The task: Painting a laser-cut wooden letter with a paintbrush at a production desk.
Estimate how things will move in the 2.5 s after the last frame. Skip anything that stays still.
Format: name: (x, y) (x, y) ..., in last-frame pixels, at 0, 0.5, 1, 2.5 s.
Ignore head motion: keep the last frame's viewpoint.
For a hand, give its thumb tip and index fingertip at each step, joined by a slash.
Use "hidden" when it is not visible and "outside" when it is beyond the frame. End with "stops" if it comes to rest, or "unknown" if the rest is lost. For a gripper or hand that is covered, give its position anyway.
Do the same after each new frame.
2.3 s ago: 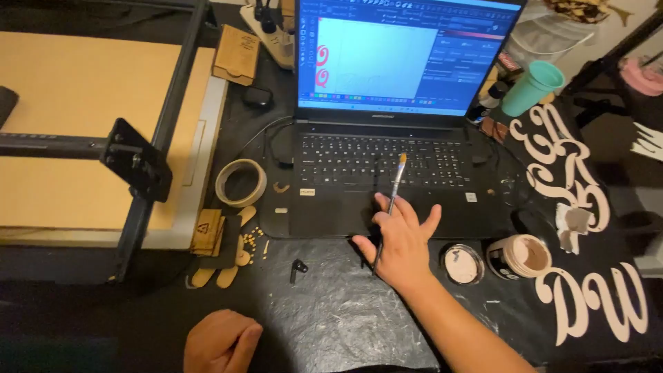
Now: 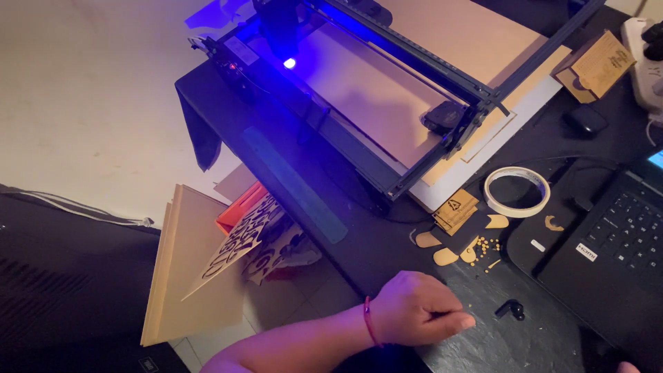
left hand: (472, 318)/(430, 320) (473, 316)/(457, 317) (465, 302)/(468, 305) outside

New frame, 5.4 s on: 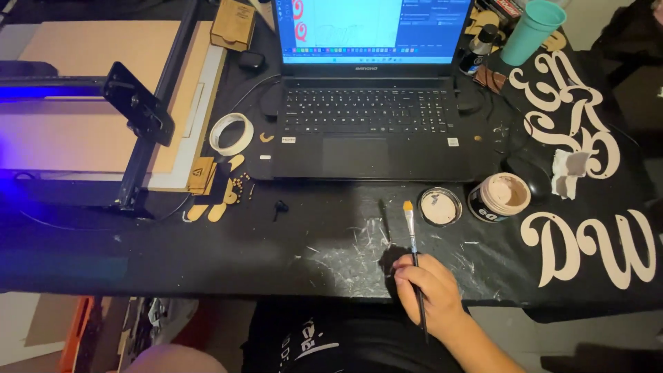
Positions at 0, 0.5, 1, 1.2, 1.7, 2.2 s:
paintbrush with dark handle: (415, 264) (414, 263) (550, 272) (631, 246) outside outside
right hand: (400, 276)/(399, 276) (402, 275)/(399, 278) (516, 272)/(522, 288) (585, 242)/(604, 253) (643, 223)/(644, 222) outside

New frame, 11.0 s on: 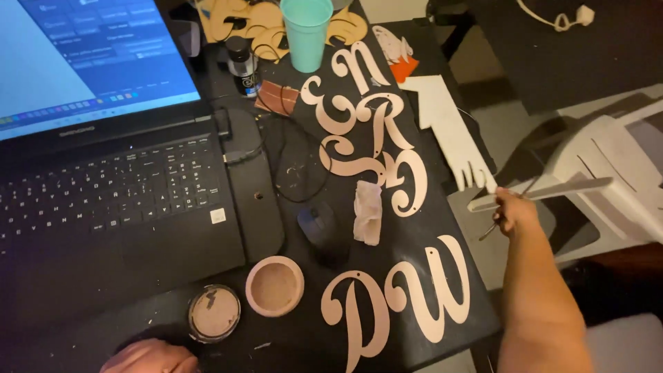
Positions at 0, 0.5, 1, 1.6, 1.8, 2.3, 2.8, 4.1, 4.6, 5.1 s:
paintbrush with dark handle: (510, 207) (614, 220) (524, 329) outside outside outside outside outside outside (212, 321)
white jagged scrap board: (449, 130) (490, 150) (413, 220) outside outside outside outside outside outside outside
open jar of pale pink paint: (275, 287) (275, 287) (275, 287) (275, 287) (275, 287) (275, 287) (272, 289) (299, 280) stops
left hand: (182, 363)/outside (191, 359)/(186, 368) outside outside outside outside (245, 353)/(227, 271) outside outside outside
right hand: (499, 189)/(496, 193) (582, 213)/(586, 218) unknown

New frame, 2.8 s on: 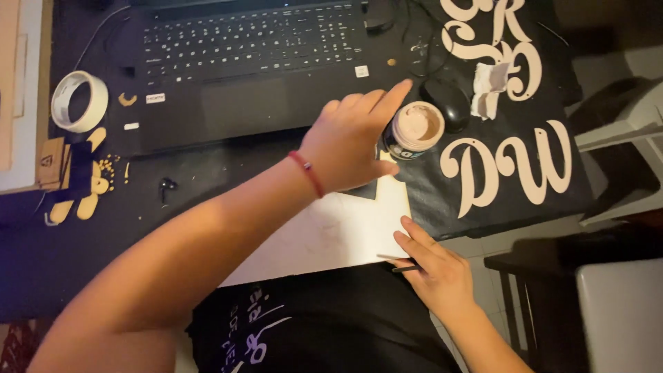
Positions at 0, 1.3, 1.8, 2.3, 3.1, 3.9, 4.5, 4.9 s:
paintbrush with dark handle: (406, 268) (411, 236) (402, 213) (359, 153) (417, 44) outside (586, 55) (575, 81)
white jagged scrap board: (326, 236) (307, 221) (304, 225) (283, 227) (302, 223) (312, 222) stops
round paint jar lid: (355, 151) (355, 151) (355, 151) (358, 150) (411, 62) (354, 88) stops
open jar of pale pink paint: (414, 130) (433, 128) stops
left hand: (393, 174)/(404, 88) (237, 280)/(223, 229) (232, 275)/(219, 231) (227, 273)/(215, 232) (231, 276)/(222, 242) (201, 269)/(217, 250) (215, 269)/(209, 237) (296, 207)/(283, 147)
right hand: (402, 254)/(399, 237) (412, 243)/(410, 207) (405, 225)/(408, 196) (345, 170)/(374, 141) (403, 92)/(412, 45) (575, 17)/(594, 4) (551, 84)/(563, 82) (554, 89)/(562, 88)

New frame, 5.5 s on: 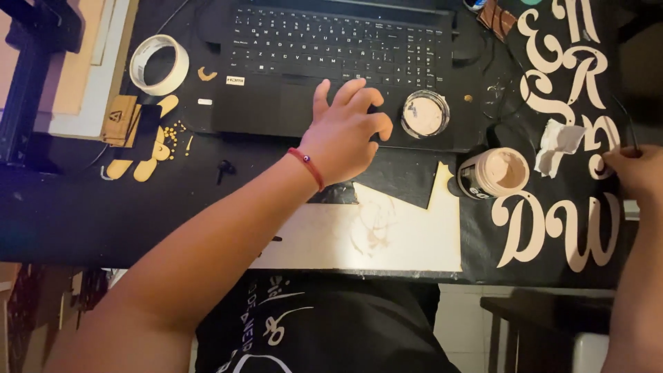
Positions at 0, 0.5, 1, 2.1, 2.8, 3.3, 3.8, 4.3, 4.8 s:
left hand: (364, 143)/(380, 143) (366, 145)/(379, 149) (368, 131)/(383, 137) (363, 100)/(386, 101) (363, 101)/(387, 106) (381, 154)/(387, 146) (350, 151)/(382, 155) (395, 187)/(400, 137) (389, 191)/(398, 144)

